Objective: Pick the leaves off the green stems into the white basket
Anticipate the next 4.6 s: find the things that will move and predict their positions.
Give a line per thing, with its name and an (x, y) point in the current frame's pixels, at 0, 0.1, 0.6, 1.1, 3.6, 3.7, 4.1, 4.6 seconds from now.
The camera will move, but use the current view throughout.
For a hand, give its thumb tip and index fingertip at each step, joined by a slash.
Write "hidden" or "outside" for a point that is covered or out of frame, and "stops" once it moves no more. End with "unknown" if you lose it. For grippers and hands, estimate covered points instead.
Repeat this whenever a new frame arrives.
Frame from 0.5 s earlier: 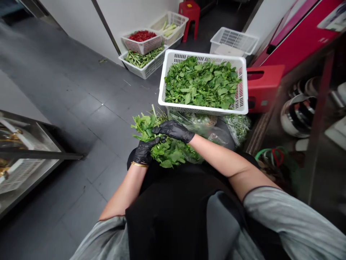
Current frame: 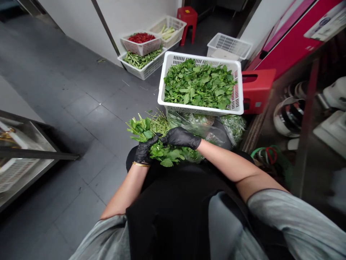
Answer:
bunch of leafy green stems: (154, 141) (152, 140) (150, 139) (145, 137) (151, 140) stops
left hand: (159, 136)/(157, 134) (157, 135)/(156, 132) (154, 135)/(151, 129) (145, 133)/(145, 132) (152, 138)/(157, 133) (152, 138)/(156, 133) (158, 138)/(155, 129) (158, 135)/(154, 132)
right hand: (163, 138)/(168, 139) (166, 127)/(169, 130) (153, 129)/(153, 131) (162, 122)/(161, 124) unknown

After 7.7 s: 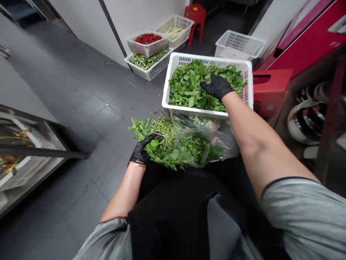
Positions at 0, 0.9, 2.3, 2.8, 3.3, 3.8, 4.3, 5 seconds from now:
bunch of leafy green stems: (154, 145) (156, 149) (162, 148) (158, 148) (153, 148) (152, 145) (147, 146) (153, 147)
left hand: (151, 137)/(156, 133) (160, 146)/(158, 141) (164, 145)/(165, 138) (166, 146)/(160, 137) (157, 140)/(154, 139) (153, 135)/(152, 131) (150, 135)/(151, 133) (156, 143)/(157, 137)
right hand: (204, 74)/(204, 72) (151, 131)/(154, 131) (167, 131)/(174, 134) (161, 135)/(171, 139) (189, 107)/(189, 103) (162, 128)/(160, 132) (171, 126)/(168, 132) (158, 128)/(164, 124)

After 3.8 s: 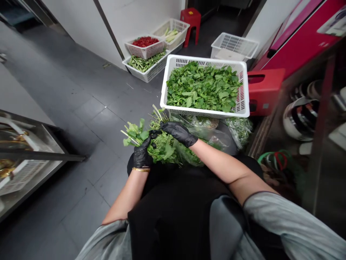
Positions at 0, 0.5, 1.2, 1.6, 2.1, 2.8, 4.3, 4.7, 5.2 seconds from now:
bunch of leafy green stems: (151, 144) (146, 146) (152, 147) (157, 146) (150, 153) (157, 147) (170, 145) (176, 147) (177, 145)
left hand: (151, 135)/(150, 131) (149, 135)/(149, 133) (154, 143)/(155, 137) (162, 147)/(161, 138) (150, 150)/(157, 136) (160, 146)/(160, 140) (178, 139)/(173, 134) (184, 143)/(173, 133) (181, 136)/(177, 133)
right hand: (159, 128)/(157, 131) (168, 125)/(166, 132) (156, 128)/(162, 124) (145, 130)/(154, 132) (159, 126)/(157, 124) (158, 121)/(165, 126) (182, 115)/(174, 115) (196, 132)/(190, 134) (192, 129)/(185, 127)

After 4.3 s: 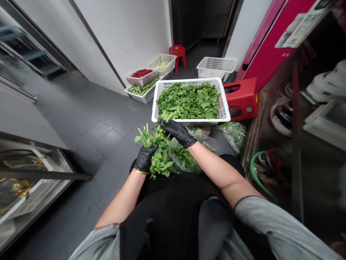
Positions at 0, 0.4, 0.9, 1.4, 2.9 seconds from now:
bunch of leafy green stems: (155, 150) (156, 150) (158, 149) (158, 135) hidden
left hand: (160, 144)/(159, 141) (160, 145)/(156, 140) (160, 141)/(159, 139) (158, 130)/(155, 128) unknown
right hand: (159, 125)/(157, 126) (167, 136)/(169, 139) (168, 134)/(166, 134) (186, 110)/(181, 104) (179, 105)/(180, 106)

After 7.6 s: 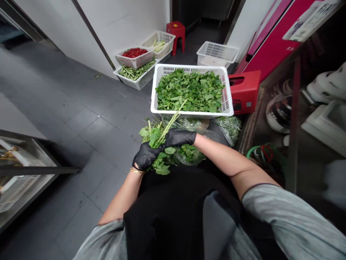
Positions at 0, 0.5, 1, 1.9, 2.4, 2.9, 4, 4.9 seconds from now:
bunch of leafy green stems: (158, 145) (154, 145) (155, 149) (156, 147) (148, 143) (141, 139) (148, 145) (148, 146)
left hand: (166, 146)/(162, 142) (155, 137)/(158, 137) (163, 146)/(161, 144) (161, 144)/(160, 138) unknown
right hand: (161, 145)/(164, 146) (161, 137)/(166, 140) (178, 120)/(178, 123) (161, 138)/(168, 140) (168, 122)/(168, 127) (183, 88)/(178, 91) (160, 127)/(160, 133) (162, 137)/(162, 143)

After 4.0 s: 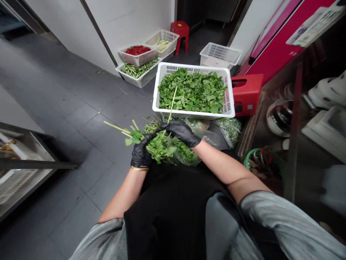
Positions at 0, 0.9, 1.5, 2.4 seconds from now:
bunch of leafy green stems: (149, 143) (149, 144) (147, 140) (144, 149)
left hand: (149, 135)/(149, 135) (151, 133)/(148, 137) (145, 129)/(151, 129) (143, 138)/(146, 135)
right hand: (162, 125)/(162, 131) (164, 136)/(164, 142) unknown

